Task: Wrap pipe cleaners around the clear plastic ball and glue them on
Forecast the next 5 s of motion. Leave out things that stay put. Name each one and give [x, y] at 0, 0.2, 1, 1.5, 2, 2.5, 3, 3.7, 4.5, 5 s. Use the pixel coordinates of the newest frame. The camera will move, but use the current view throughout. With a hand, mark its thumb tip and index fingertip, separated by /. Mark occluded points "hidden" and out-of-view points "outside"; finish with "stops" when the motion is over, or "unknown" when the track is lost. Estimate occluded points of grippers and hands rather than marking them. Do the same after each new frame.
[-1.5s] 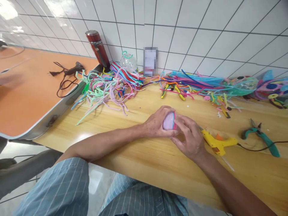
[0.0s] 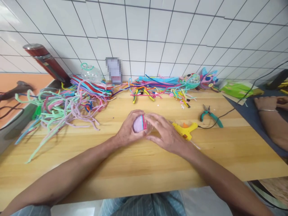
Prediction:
clear plastic ball wrapped in pipe cleaners: [141, 124] [141, 121] [141, 119] [144, 114] [146, 116] [146, 116] [146, 116] stops
yellow hot glue gun: [184, 130] [184, 130] [178, 127] [175, 113] [173, 123] [170, 126] stops
left hand: [146, 129]/[145, 114] [144, 127]/[143, 112] [145, 123]/[141, 109] [148, 119]/[146, 105] [149, 123]/[148, 107] [151, 124]/[150, 107] [151, 124]/[150, 108] [151, 128]/[151, 109] stops
right hand: [148, 133]/[145, 117] [172, 123]/[167, 113] [181, 126]/[176, 119] [172, 114]/[168, 107] [174, 124]/[167, 113] [171, 126]/[165, 114] [169, 125]/[163, 114] [170, 123]/[163, 112] [171, 122]/[162, 113] [171, 123]/[161, 116]

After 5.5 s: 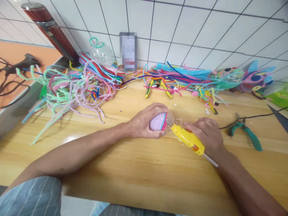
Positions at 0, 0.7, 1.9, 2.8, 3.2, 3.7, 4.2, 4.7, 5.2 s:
right hand: [191, 136]/[182, 122] [191, 136]/[188, 120] [192, 136]/[183, 124] [195, 132]/[184, 124] [195, 131]/[184, 123] [194, 131]/[186, 122] [193, 131]/[187, 122] stops

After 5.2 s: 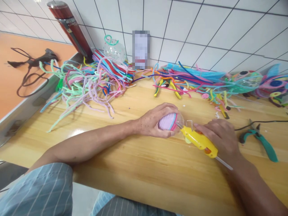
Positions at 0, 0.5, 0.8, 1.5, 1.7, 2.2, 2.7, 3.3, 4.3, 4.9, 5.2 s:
yellow hot glue gun: [199, 141] [204, 142] [201, 142] [202, 139] [203, 141] [201, 141] [204, 140] [203, 141] [206, 142] stops
right hand: [203, 135]/[199, 121] [204, 137]/[201, 122] [204, 136]/[199, 121] [204, 134]/[198, 121] [205, 135]/[200, 121] [203, 135]/[196, 123] [203, 137]/[195, 124] [201, 136]/[192, 128] [204, 138]/[195, 132] stops

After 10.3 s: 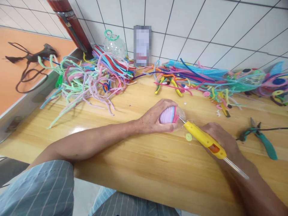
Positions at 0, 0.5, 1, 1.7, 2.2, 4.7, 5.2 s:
yellow hot glue gun: hidden [209, 138] [211, 134] [214, 134] [215, 134] [222, 114] [215, 119]
left hand: [174, 128]/[178, 107] [173, 129]/[179, 107] [175, 130]/[180, 108] [175, 132]/[183, 110] [175, 132]/[183, 111] [178, 125]/[180, 113] [177, 125]/[180, 112]

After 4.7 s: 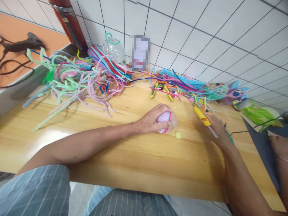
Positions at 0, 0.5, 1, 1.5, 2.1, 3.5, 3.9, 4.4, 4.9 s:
yellow hot glue gun: [202, 117] [198, 121] [200, 123] [200, 123] [200, 123] [194, 119] [223, 123] [233, 122] [236, 123]
teal-handled pliers: [230, 136] [230, 136] [230, 136] [223, 133] [273, 126] [197, 155] [197, 155] [197, 155] [194, 155]
right hand: [200, 122]/[198, 118] [202, 128]/[201, 121] [218, 137]/[213, 142] [220, 127]/[225, 125] [277, 116]/[275, 115] [199, 125]/[196, 117] [221, 130]/[217, 126] [233, 125]/[232, 124] [186, 167]/[196, 147]

